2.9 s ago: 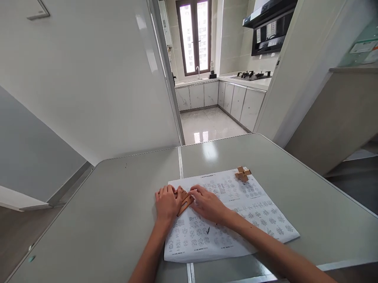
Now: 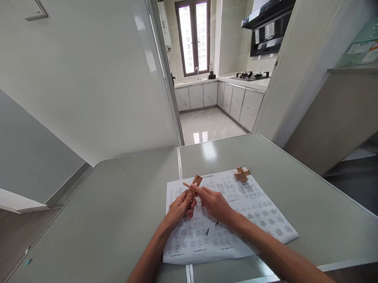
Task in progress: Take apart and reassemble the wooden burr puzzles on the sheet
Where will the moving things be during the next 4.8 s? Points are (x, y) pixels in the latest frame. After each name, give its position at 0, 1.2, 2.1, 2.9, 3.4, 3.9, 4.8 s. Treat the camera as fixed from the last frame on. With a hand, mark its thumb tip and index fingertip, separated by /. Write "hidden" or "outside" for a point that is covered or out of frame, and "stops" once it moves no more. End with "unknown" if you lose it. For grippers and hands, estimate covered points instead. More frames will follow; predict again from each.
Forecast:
flat wooden cross puzzle: (196, 184) (179, 179) (190, 188) (210, 200) (211, 203) stops
slotted wooden slat: (191, 187) (179, 182) (191, 186) hidden hidden hidden hidden
notched wooden slat: hidden (191, 197) (200, 179) (209, 199) (209, 202) (211, 203) hidden
left hand: (194, 192)/(196, 199) (182, 185)/(185, 188) (189, 192)/(193, 193) (202, 205)/(205, 209) (204, 207)/(207, 209) (204, 208)/(207, 211) (202, 203)/(204, 208)
right hand: (202, 197)/(191, 185) (196, 201)/(196, 199) (210, 178)/(206, 180) (205, 188)/(210, 196) (204, 190)/(211, 196) (205, 191)/(203, 194) (207, 195)/(204, 199)

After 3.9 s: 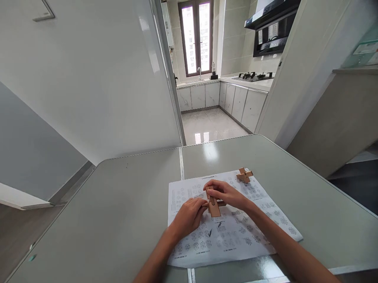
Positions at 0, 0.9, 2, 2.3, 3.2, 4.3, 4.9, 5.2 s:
flat wooden cross puzzle: (214, 203) (212, 204) (230, 167) (233, 167) stops
left hand: (206, 208)/(209, 211) (204, 203)/(206, 208) (179, 186)/(182, 186) (181, 186)/(183, 186) (189, 190)/(192, 192) stops
right hand: (208, 191)/(205, 193) (210, 195)/(206, 199) (225, 171)/(228, 167) (224, 170)/(227, 170) (211, 178)/(210, 184) (224, 170)/(229, 183) (245, 167)/(244, 178) (246, 165)/(244, 176)

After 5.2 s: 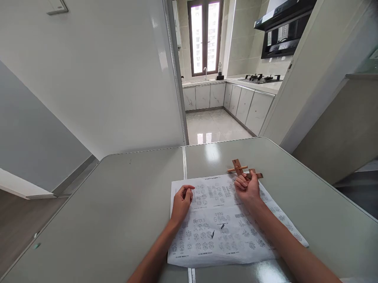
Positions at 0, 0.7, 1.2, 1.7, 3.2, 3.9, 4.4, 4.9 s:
light wooden block burr puzzle: (254, 176) (206, 192) (197, 189) (198, 190) (204, 198) (204, 203) (199, 206) (190, 197)
small wooden puzzle stick: hidden hidden hidden hidden hidden hidden (202, 196) (205, 180)
left hand: (191, 188)/(195, 191) (203, 198)/(202, 184) (204, 196)/(195, 183) (204, 200)/(197, 185) (206, 203)/(206, 198) (201, 203)/(209, 206) (198, 194)/(211, 204) (189, 183)/(198, 185)
right hand: (251, 167)/(248, 177) (204, 199)/(211, 209) (206, 195)/(205, 193) (206, 193)/(204, 188) (207, 194)/(207, 197) (206, 195)/(201, 195) (206, 195)/(199, 194) (209, 185)/(209, 187)

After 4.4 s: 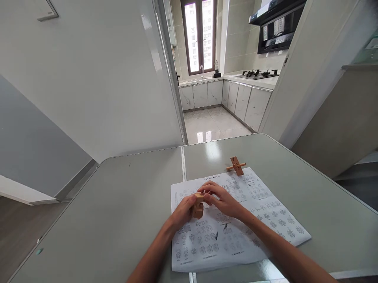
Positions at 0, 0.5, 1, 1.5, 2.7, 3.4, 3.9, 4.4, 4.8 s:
light wooden block burr puzzle: (198, 207) (189, 197) (192, 193) (197, 195) (201, 192) (192, 191) (179, 191) stops
small wooden puzzle stick: (200, 196) (204, 180) (205, 192) hidden hidden hidden hidden hidden hidden
left hand: (196, 194)/(209, 204) (187, 184)/(197, 185) (190, 186)/(194, 183) (199, 192)/(202, 185) (203, 203)/(206, 198) (196, 196)/(192, 185) (205, 205)/(209, 204) (205, 207)/(208, 208) (205, 207)/(207, 208)
right hand: (204, 194)/(198, 194) (208, 185)/(207, 187) (206, 194)/(208, 193) (203, 193)/(203, 195) (208, 187)/(209, 189) (207, 189)/(204, 186) (207, 192)/(204, 193) (206, 194)/(204, 199) (205, 194)/(204, 198)

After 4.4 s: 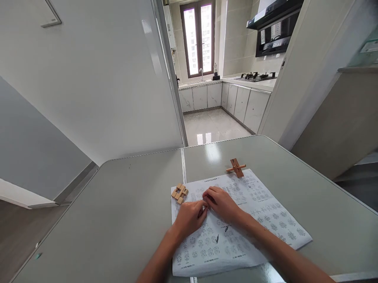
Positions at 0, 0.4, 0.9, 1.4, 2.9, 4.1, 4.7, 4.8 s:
flat wooden cross puzzle: (236, 168) (236, 168) (236, 168) (236, 168) (209, 176) (201, 199) (201, 195) (201, 195)
left hand: (206, 209)/(209, 210) (205, 209)/(207, 210) (205, 209)/(207, 210) (205, 210)/(208, 210) (205, 205)/(207, 206) (196, 192)/(197, 194) stops
right hand: (206, 196)/(205, 201) (206, 196)/(204, 201) (206, 196)/(205, 201) (208, 186)/(207, 190) (210, 182)/(211, 191) (206, 197)/(216, 204) (207, 190)/(212, 199) (207, 189)/(212, 199)

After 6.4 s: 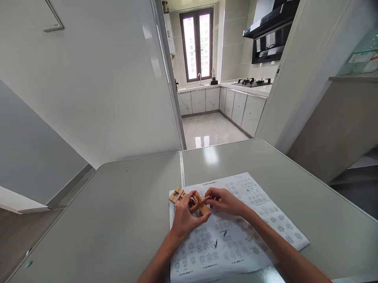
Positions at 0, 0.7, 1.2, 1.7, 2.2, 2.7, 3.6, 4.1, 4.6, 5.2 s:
right hand: (206, 201)/(208, 202) (208, 203)/(208, 205) (203, 205)/(206, 205) (205, 200)/(211, 209) (205, 196)/(208, 208) (206, 192)/(208, 204) (206, 192)/(206, 206) (205, 191)/(208, 208) (204, 196)/(204, 211) (205, 197)/(204, 202)

